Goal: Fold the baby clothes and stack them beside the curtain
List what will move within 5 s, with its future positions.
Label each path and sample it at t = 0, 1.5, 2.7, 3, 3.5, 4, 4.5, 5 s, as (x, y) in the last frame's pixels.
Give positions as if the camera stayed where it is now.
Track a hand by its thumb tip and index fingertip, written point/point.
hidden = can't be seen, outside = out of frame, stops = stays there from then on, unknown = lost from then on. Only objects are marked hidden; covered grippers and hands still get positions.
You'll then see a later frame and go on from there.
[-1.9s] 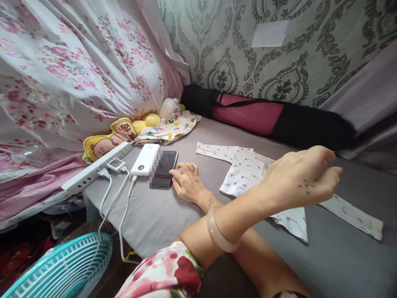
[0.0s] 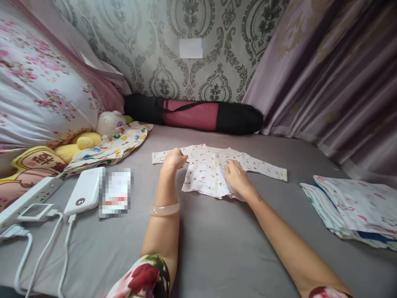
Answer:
white patterned long-sleeved baby shirt: (214, 171) (221, 172) (224, 174) (219, 171) (215, 171) (212, 171) (212, 170) (215, 172)
left hand: (187, 158)/(186, 162) (210, 171)/(210, 168) (217, 175)/(222, 171) (229, 175)/(229, 167) (235, 177)/(229, 167) (234, 178)/(226, 165) (234, 178)/(228, 166) (237, 179)/(233, 169)
right hand: (226, 166)/(224, 162) (227, 171)/(223, 166) (234, 214)/(226, 217) (238, 176)/(234, 167) (234, 160)/(236, 154) (214, 152)/(212, 148) (215, 151)/(212, 146) (273, 165)/(270, 160)

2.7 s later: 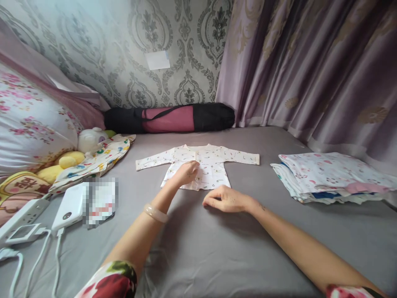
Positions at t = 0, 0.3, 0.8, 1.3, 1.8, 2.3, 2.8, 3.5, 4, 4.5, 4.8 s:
left hand: (196, 170)/(201, 166) (208, 168)/(208, 161) (213, 168)/(208, 162) (212, 170)/(205, 160) (213, 170)/(207, 160) (215, 170)/(212, 162) (217, 160)/(215, 157) (225, 159)/(221, 148) (224, 159)/(223, 150) (195, 146)/(194, 146) (197, 145)/(198, 146)
right hand: (207, 198)/(203, 203) (214, 167)/(212, 160) (212, 154)/(214, 149) (193, 150)/(192, 147) (194, 149)/(192, 145) (245, 152)/(244, 149) (256, 158)/(258, 157) (253, 140)/(251, 142) (231, 136)/(230, 137) (215, 141)/(209, 143) (231, 138)/(221, 140)

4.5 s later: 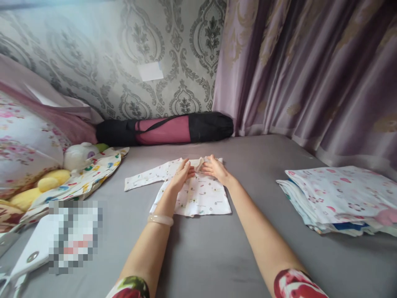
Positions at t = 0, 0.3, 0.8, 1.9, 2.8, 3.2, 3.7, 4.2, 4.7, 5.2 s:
left hand: (190, 162)/(189, 159) (191, 161)/(193, 160) (190, 163)/(192, 166) (173, 176)/(174, 174) (167, 170)/(169, 172) (146, 178)/(145, 175) (123, 191)/(116, 190) (120, 188)/(115, 186) (177, 178)/(182, 178) (188, 181)/(181, 178)
right hand: (211, 155)/(205, 157) (230, 151)/(218, 153) (210, 168)/(213, 161) (205, 166)/(214, 161) (179, 170)/(186, 161) (178, 171)/(186, 162) (131, 182)/(133, 185) (133, 179)/(132, 181) (171, 157)/(170, 155) (197, 162)/(196, 157)

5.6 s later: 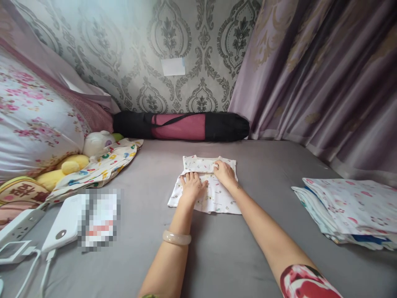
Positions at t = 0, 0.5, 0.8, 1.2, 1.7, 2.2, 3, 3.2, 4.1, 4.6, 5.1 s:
left hand: (205, 181)/(198, 175) (196, 174)/(196, 177) (195, 175)/(195, 174) (196, 176)/(194, 171) (193, 177)/(193, 171) (191, 174)/(193, 171) (183, 169)/(184, 165) (189, 174)/(192, 167) (193, 176)/(198, 174) (193, 177)/(197, 173) (199, 176)/(197, 173)
right hand: (217, 167)/(214, 164) (217, 169)/(215, 167) (219, 166)/(217, 165) (199, 170)/(198, 163) (197, 169)/(197, 163) (192, 168)/(192, 161) (186, 164)/(187, 157) (196, 165)/(198, 158) (211, 163)/(214, 158) (220, 166)/(221, 161) (211, 185)/(213, 172)

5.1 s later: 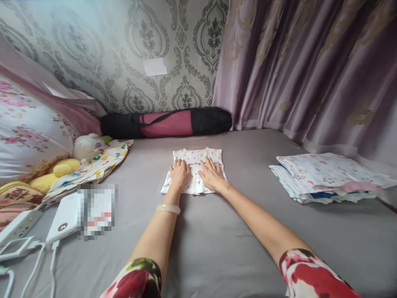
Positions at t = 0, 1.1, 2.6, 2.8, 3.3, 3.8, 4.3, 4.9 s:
white patterned long-sleeved baby shirt: (196, 171) (196, 172) (197, 161) stops
left hand: (188, 165)/(187, 163) (190, 185)/(188, 176) (175, 163)/(177, 162) (176, 157)/(179, 155) (175, 154)/(177, 156) unknown
right hand: (200, 171)/(201, 161) (207, 185)/(204, 175) (223, 162)/(218, 160) (220, 154)/(218, 154) (221, 152)/(221, 153) (225, 151)/(223, 154) (196, 157)/(195, 153) (200, 157)/(200, 152)

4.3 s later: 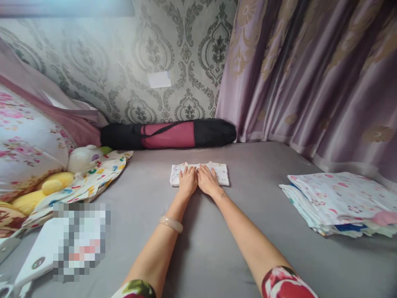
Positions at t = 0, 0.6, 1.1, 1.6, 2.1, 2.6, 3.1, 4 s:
left hand: (195, 174)/(196, 168) (193, 174)/(189, 168) (182, 174)/(177, 168) (184, 172)/(179, 167) (185, 171)/(179, 167) (189, 174)/(184, 168) (195, 175)/(191, 169) (198, 175)/(196, 169)
right hand: (198, 174)/(196, 169) (202, 174)/(202, 167) (210, 172)/(215, 166) stops

